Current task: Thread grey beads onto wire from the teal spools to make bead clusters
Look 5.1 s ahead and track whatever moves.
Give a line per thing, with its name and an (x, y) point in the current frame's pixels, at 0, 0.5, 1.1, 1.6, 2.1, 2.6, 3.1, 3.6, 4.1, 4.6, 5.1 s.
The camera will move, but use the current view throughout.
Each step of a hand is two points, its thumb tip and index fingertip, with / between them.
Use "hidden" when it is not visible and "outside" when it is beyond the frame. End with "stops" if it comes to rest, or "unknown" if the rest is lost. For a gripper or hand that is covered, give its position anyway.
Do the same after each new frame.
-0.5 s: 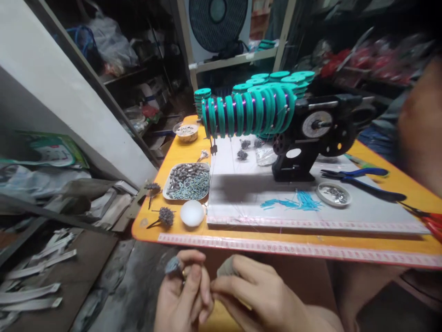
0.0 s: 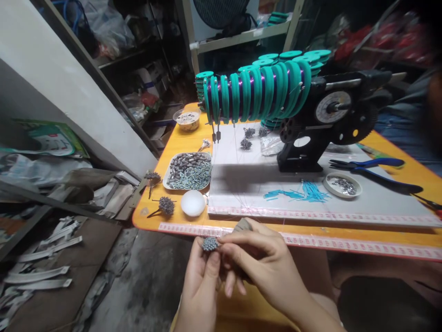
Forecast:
small light blue-grey bead bundle: (210, 243) (199, 244) (209, 251) (205, 248) (197, 250) (212, 255) (196, 253) (205, 255) (187, 255) (202, 257) (212, 255)
left hand: (222, 250)/(220, 242) (212, 248)/(206, 262) (221, 256)/(214, 259) (216, 252)/(208, 262) (211, 256)/(210, 264) (225, 253)/(214, 271) (206, 253)/(197, 268) (212, 255)/(205, 271) (196, 252)/(187, 266) (215, 259)/(213, 268) (222, 255)/(212, 271)
right hand: (225, 246)/(215, 248) (236, 244)/(226, 244) (232, 257)/(221, 252) (229, 260)/(220, 260) (236, 248)/(232, 252) (220, 254)/(213, 259) (236, 252)/(225, 254) (232, 253)/(223, 255) (236, 261)/(232, 270) (235, 251)/(224, 253) (221, 253)/(213, 260)

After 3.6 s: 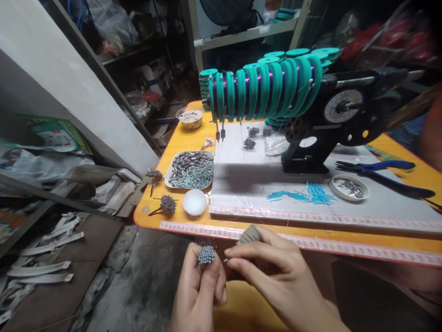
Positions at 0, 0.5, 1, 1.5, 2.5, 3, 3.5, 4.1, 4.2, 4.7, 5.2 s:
small light blue-grey bead bundle: (207, 255) (188, 254) (203, 258) (213, 256) (200, 256) (209, 258) (184, 254) (210, 257) (212, 258) (195, 250) (198, 254)
left hand: (214, 256)/(206, 271) (198, 252)/(188, 266) (217, 260)/(214, 269) (224, 256)/(214, 272) (211, 257)/(203, 270) (223, 258)/(210, 274) (197, 253)/(192, 253) (221, 260)/(216, 270) (223, 258)/(216, 269) (210, 252)/(207, 260) (213, 255)/(207, 267)
right hand: (235, 254)/(226, 256) (238, 263)/(234, 271) (238, 252)/(226, 254) (224, 254)/(214, 261) (235, 255)/(225, 257) (229, 260)/(218, 260) (244, 256)/(236, 257) (229, 254)/(218, 254) (225, 256)/(213, 259) (230, 257)/(220, 261) (225, 258)/(217, 263)

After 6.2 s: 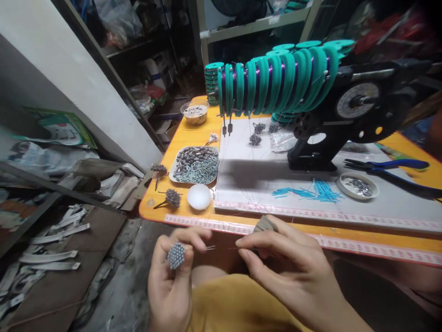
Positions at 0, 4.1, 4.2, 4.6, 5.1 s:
small light blue-grey bead bundle: (176, 255) (152, 202) (147, 208) (175, 269) (200, 294)
large dark grey bead cluster: (173, 198) (161, 202) (159, 205) (196, 265) (214, 268)
left hand: (191, 245)/(187, 253) (166, 204)/(163, 205) (164, 210)/(159, 212) (207, 262)/(204, 266) (214, 264)/(202, 262)

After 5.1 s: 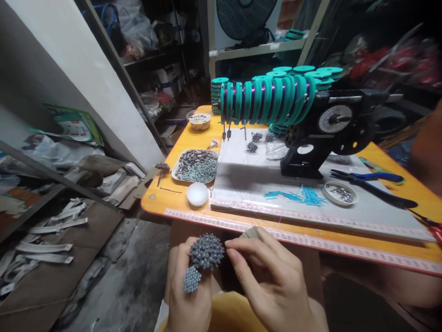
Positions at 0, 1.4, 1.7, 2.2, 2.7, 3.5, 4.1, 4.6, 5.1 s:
small light blue-grey bead bundle: (192, 279) (172, 306) (173, 320) (174, 327) outside (156, 288) (158, 188) (175, 164) (189, 143)
large dark grey bead cluster: (207, 253) (199, 287) (201, 296) (202, 304) (202, 314) (185, 275) (168, 189) stops
left hand: (207, 253)/(196, 254) (216, 263)/(206, 272) (209, 264)/(203, 268) unknown
right hand: (238, 251)/(227, 247) (245, 262)/(232, 261) (245, 262)/(230, 262) (246, 264)/(233, 267) (243, 270)/(221, 267) (229, 278)/(236, 289) (235, 248)/(217, 251) unknown

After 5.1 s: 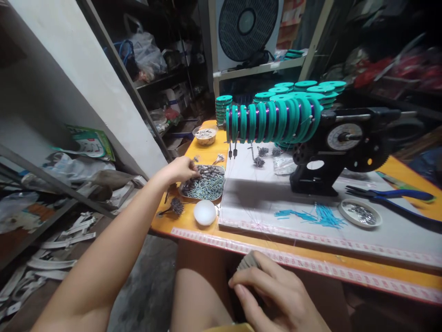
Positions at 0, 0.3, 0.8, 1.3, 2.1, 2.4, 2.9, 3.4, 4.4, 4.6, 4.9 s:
small light blue-grey bead bundle: (195, 160) (181, 213) (187, 270) (191, 270) (181, 281) (183, 278) (172, 285) (183, 280) (172, 278) (183, 292) (193, 289)
dark grey bead cluster: (171, 187) (171, 187) (171, 187) (171, 187) (171, 187) (171, 187) (171, 187) (171, 187) (202, 267) (212, 280) (213, 285)
left hand: (201, 173)/(193, 173) (217, 226)/(204, 223) (227, 285)/(224, 263) (227, 285)/(220, 278) (228, 292)/(212, 281) (227, 291)/(215, 282) (208, 308)/(210, 323) (189, 256)/(194, 250) (214, 272)/(200, 273) (228, 281)/(211, 284) (244, 291)/(230, 280)
right hand: (252, 278)/(234, 284) (254, 284)/(238, 291) (256, 293)/(240, 292) (256, 299)/(236, 293) (253, 301)/(229, 274) (247, 302)/(228, 274) (253, 291)/(235, 278) unknown

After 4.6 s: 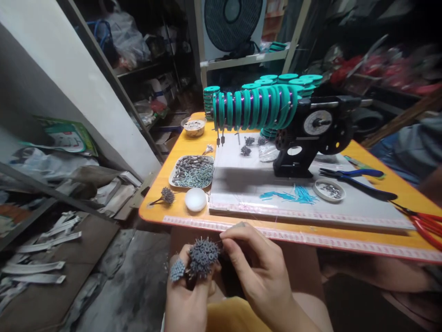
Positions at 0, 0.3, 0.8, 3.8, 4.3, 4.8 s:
small light blue-grey bead bundle: (178, 269) (187, 266) (169, 268) (120, 174) (148, 178) (176, 218)
dark grey bead cluster: (204, 256) (205, 261) (187, 262) (158, 176) stops
left hand: (218, 255)/(204, 262) (233, 261)/(220, 257) (212, 257)/(206, 256) (139, 174)/(142, 180) (152, 177)/(155, 182) (183, 220)/(186, 223)
right hand: (232, 242)/(221, 241) (239, 249)/(229, 246) (241, 263)/(230, 256) (227, 244)/(217, 254) (227, 243)/(218, 252) (225, 240)/(214, 244)

